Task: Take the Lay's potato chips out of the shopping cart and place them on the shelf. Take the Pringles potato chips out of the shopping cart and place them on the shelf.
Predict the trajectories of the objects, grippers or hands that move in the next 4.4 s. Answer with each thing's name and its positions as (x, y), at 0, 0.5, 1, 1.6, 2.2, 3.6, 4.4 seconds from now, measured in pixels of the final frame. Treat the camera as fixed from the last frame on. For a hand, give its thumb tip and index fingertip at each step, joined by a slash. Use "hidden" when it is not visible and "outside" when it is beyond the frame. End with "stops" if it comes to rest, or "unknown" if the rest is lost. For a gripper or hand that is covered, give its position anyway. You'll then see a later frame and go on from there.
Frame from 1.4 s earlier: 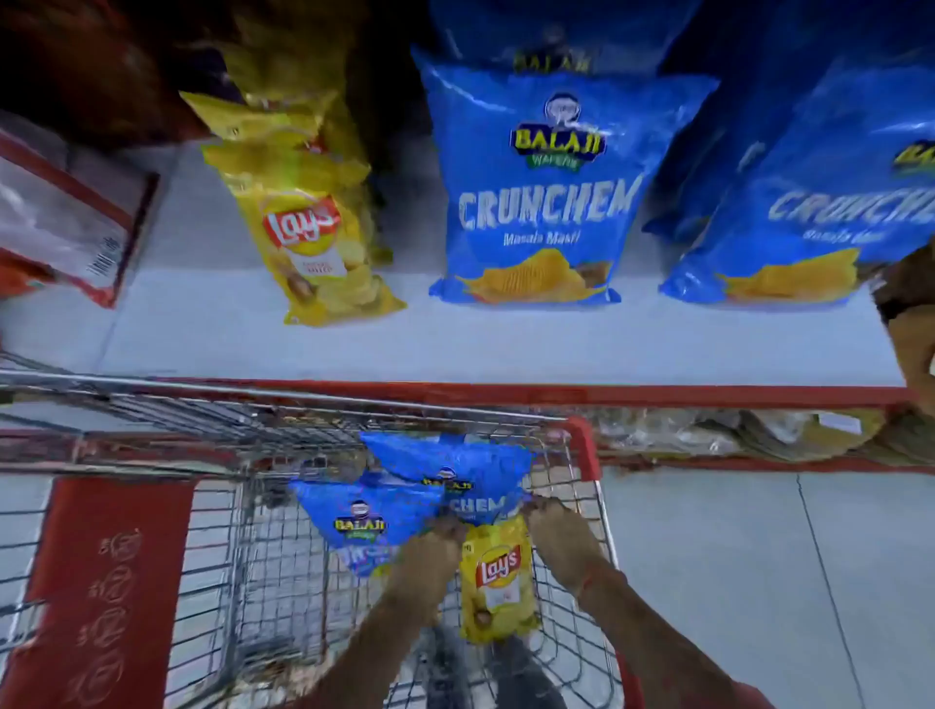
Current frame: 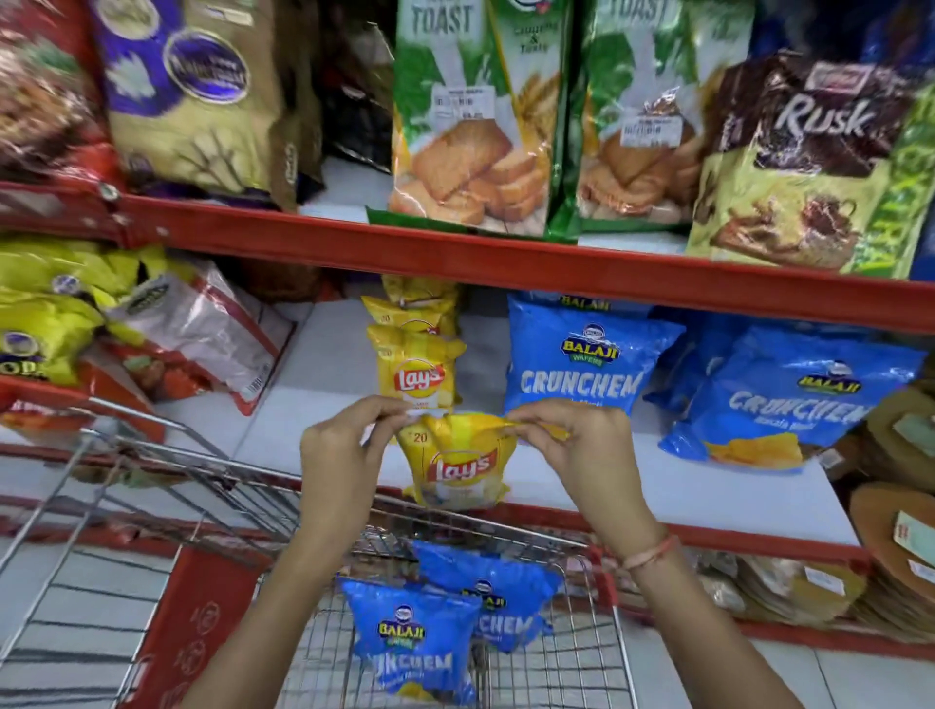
yellow Lay's chips bag: (457, 460) (445, 426) stops
blue Balaji Crunchem chips bag: (411, 643) (411, 643) (405, 639) (421, 672) (632, 470) (638, 456) (638, 456)
blue Balaji Crunchem chips bag: (494, 592) (494, 592) (494, 592) (494, 592) (494, 592) (491, 619) (809, 540)
left hand: (407, 416)/(407, 413) (370, 437)/(364, 415) (344, 609)/(368, 566) (352, 608)/(356, 608) (540, 401)/(547, 397) (420, 583)/(431, 575) (739, 484)/(730, 464)
right hand: (514, 428)/(511, 417) (495, 419)/(506, 386) (454, 626)/(462, 587) (508, 637)/(501, 625) (756, 417)/(749, 404) (568, 666)/(557, 638) outside

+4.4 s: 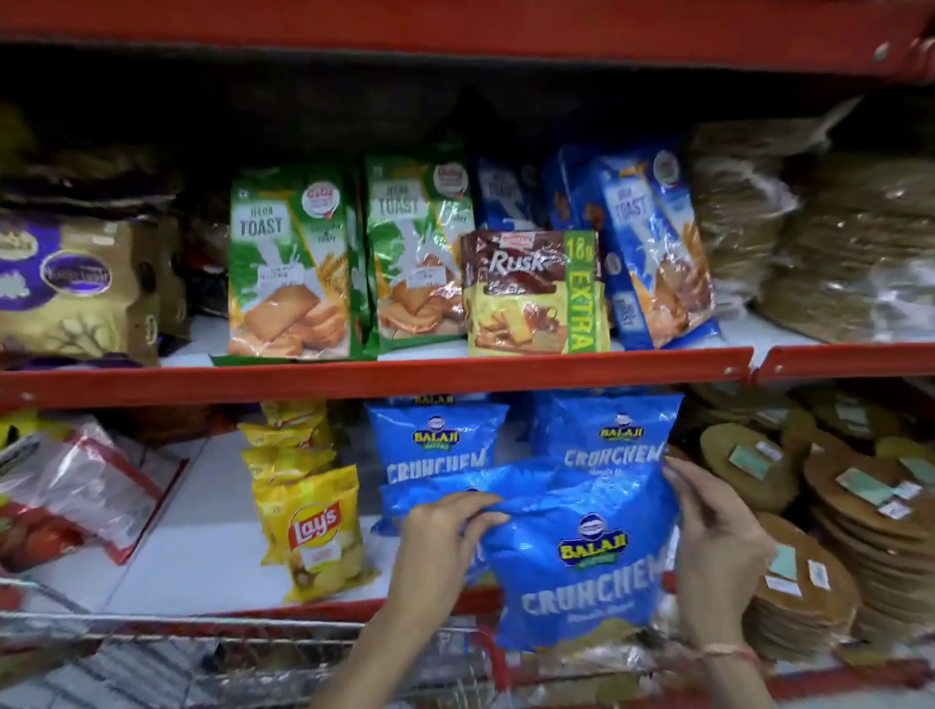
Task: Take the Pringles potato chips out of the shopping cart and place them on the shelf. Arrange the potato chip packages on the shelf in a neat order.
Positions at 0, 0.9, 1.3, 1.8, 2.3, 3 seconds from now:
yellow Lay's chips bag: (316, 535) (316, 535) (313, 534) (265, 548) (259, 538) (259, 538)
blue Balaji Crunchem chips bag: (456, 494) (456, 494) (456, 494) (456, 494) (456, 494) (430, 527)
blue Balaji Crunchem chips bag: (583, 558) (651, 505) stops
left hand: (505, 520)/(500, 506) (456, 450)/(452, 429) (266, 510)/(260, 487) (191, 548)/(216, 514) (382, 491)/(376, 482) (376, 478)/(372, 471)
right hand: (676, 482)/(670, 467) (539, 422)/(546, 393) (344, 486)/(340, 468) (320, 524)/(310, 517) (413, 465)/(449, 454) (494, 489)/(479, 468)

